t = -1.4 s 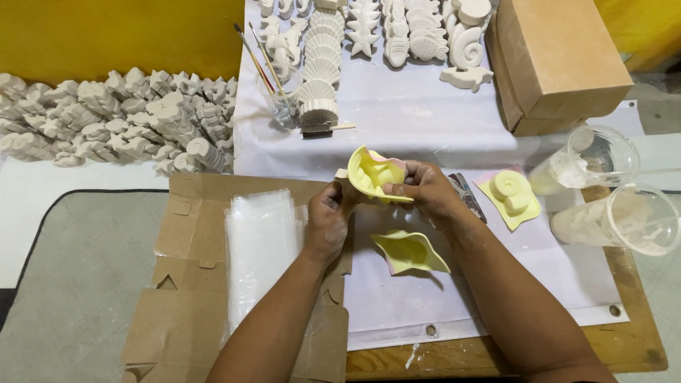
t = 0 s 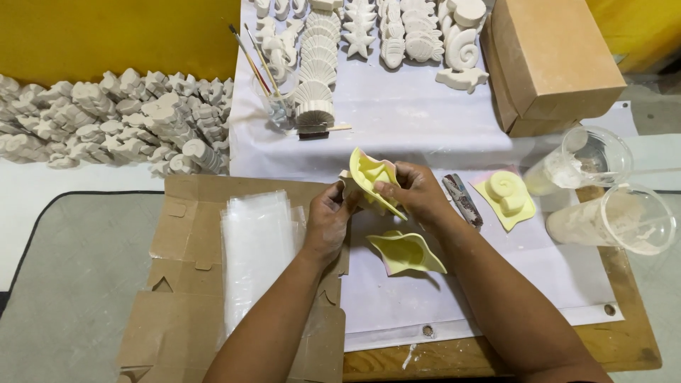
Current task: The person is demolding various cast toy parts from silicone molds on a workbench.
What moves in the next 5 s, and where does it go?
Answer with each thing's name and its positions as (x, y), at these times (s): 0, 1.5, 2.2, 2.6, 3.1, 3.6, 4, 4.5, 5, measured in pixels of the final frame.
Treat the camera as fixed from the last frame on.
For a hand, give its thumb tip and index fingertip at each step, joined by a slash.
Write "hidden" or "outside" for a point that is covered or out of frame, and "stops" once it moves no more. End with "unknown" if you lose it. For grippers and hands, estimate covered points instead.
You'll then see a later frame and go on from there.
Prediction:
yellow silicone dolphin mold: (375, 181) (390, 182) (408, 185) stops
white plaster dolphin figure: (348, 180) (334, 176) (364, 196) (363, 192) (369, 178) (364, 188) stops
left hand: (363, 186)/(365, 181) (333, 183)/(325, 171) (362, 205)/(360, 198) (367, 204)/(357, 186) (340, 184)/(350, 169) (362, 196)/(359, 179) (358, 189)/(355, 179) (365, 195)/(359, 185) (356, 187)/(362, 183)
right hand: (368, 186)/(376, 185) (412, 177)/(416, 146) (360, 194)/(371, 219) (370, 196)/(375, 206) (378, 195)/(380, 189) (382, 201)/(380, 185) (393, 212)/(391, 181) (372, 211)/(373, 180) (375, 209)/(376, 180)

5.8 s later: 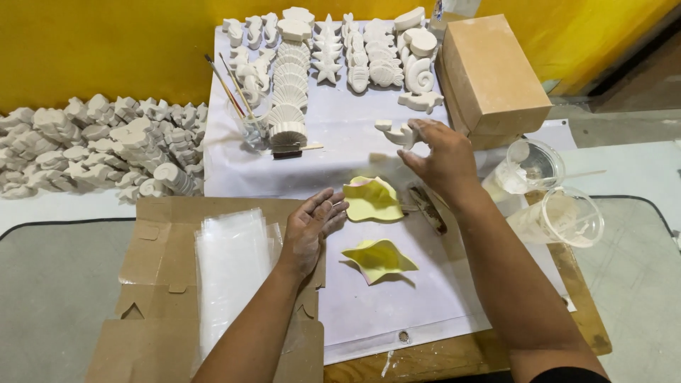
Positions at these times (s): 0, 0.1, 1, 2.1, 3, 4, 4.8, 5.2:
yellow silicone dolphin mold: (371, 199) (371, 199) (371, 199) (372, 201) (340, 224) (340, 217) (351, 219) (351, 215)
white plaster dolphin figure: (398, 133) (400, 127) (414, 104) (420, 115) stops
left hand: (327, 202)/(330, 190) (327, 202)/(330, 190) (331, 202)/(335, 191) (339, 210)/(341, 218) (329, 210)/(322, 222) (346, 219)/(330, 211) (338, 226)/(333, 230) (346, 216)/(339, 229)
right hand: (403, 150)/(409, 126) (407, 143)/(413, 118) (422, 127)/(431, 104) (388, 199)/(392, 184) (363, 219)/(358, 217) (358, 215)/(375, 186) (362, 215)/(375, 190) (366, 213)/(393, 178)

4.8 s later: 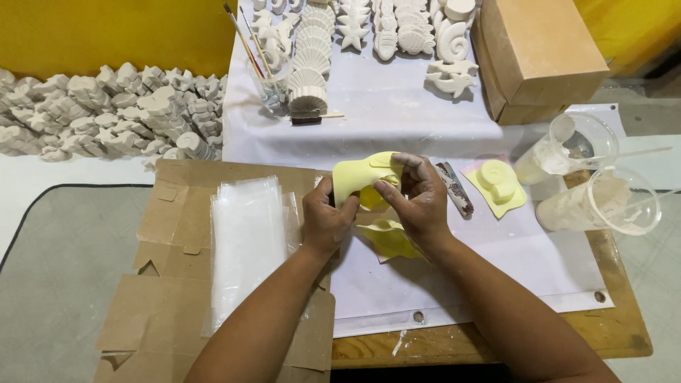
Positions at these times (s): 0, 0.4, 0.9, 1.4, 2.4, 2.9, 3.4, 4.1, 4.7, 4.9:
yellow silicone dolphin mold: (366, 180) (366, 175) (376, 178) (331, 158) (330, 168) (323, 170) stops
yellow silicone scallop shell mold: (389, 239) (389, 239) (389, 239) (386, 238) (400, 187) (387, 202) (385, 205) (389, 205) (387, 212) (387, 211)
left hand: (353, 196)/(348, 199) (362, 183)/(354, 197) (365, 198)/(358, 186) (328, 168)/(340, 173) (333, 175)/(302, 157) (368, 199)/(371, 188) (361, 202)/(376, 201) (375, 212)/(374, 191) (359, 194)/(361, 224) (361, 194)/(360, 219)
right hand: (379, 184)/(395, 158) (383, 182)/(416, 146) (390, 182)/(395, 161) (396, 240)/(396, 218) (407, 182)/(401, 170) (388, 195)/(386, 183) (389, 205)/(386, 199) (389, 205)/(393, 194) (396, 196)/(392, 206) (393, 200)/(392, 201)

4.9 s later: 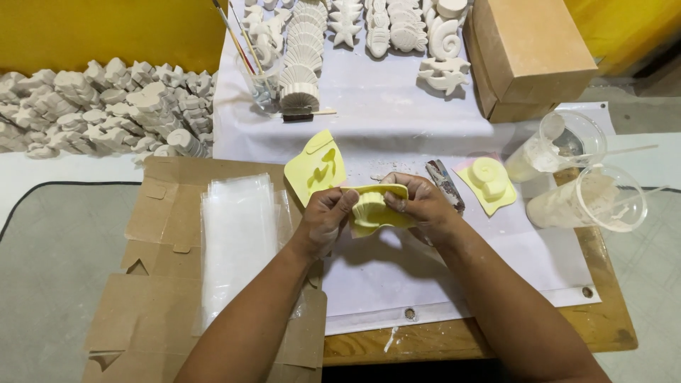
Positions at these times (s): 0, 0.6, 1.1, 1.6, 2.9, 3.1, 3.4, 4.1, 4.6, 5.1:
yellow silicone dolphin mold: (315, 168) (315, 168) (315, 168) (315, 168) (319, 169) (323, 172) (326, 170) (328, 169) stops
yellow silicone scallop shell mold: (378, 207) (379, 197) (363, 186) (354, 182) (404, 164) (435, 166) (506, 159) (492, 170) stops
left hand: (351, 191)/(351, 216) (347, 186)/(352, 182) (320, 174)/(376, 180) (326, 169)/(374, 183) (321, 185)/(286, 163) (320, 185)/(287, 157) (325, 178)/(297, 159) (330, 179)/(299, 161) stops
right hand: (383, 196)/(383, 198) (395, 184)/(381, 186) (372, 215)/(369, 204) (356, 211)/(345, 196) (417, 166)/(421, 145) (450, 173)/(464, 153) (507, 166)/(515, 160) (477, 189)/(484, 182) (486, 189)/(487, 174) (483, 187)/(505, 163)

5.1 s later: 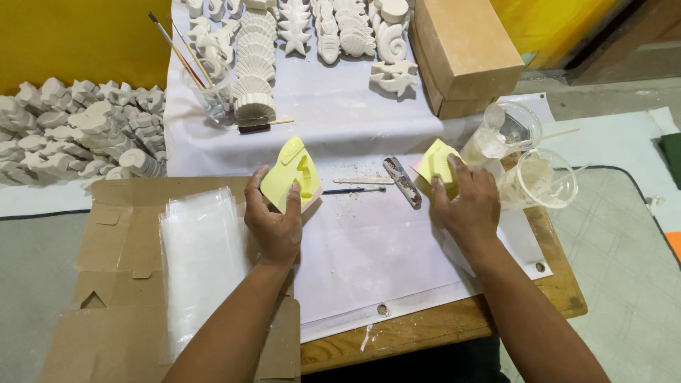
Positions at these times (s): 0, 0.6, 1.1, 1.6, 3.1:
yellow silicone dolphin mold: (292, 176) (291, 176) (292, 175) (293, 176) (321, 190)
flat wooden stick: (362, 180) (362, 180) (362, 180) (362, 180) (357, 199)
left hand: (294, 188)/(262, 171) (296, 188)/(265, 172) (295, 188)/(266, 172) (295, 186)/(263, 170) (303, 194)/(299, 176)
right hand: (437, 181)/(454, 157) (433, 176)/(456, 170) (436, 185)/(449, 147) (431, 169)/(466, 167) (357, 166)/(355, 194)

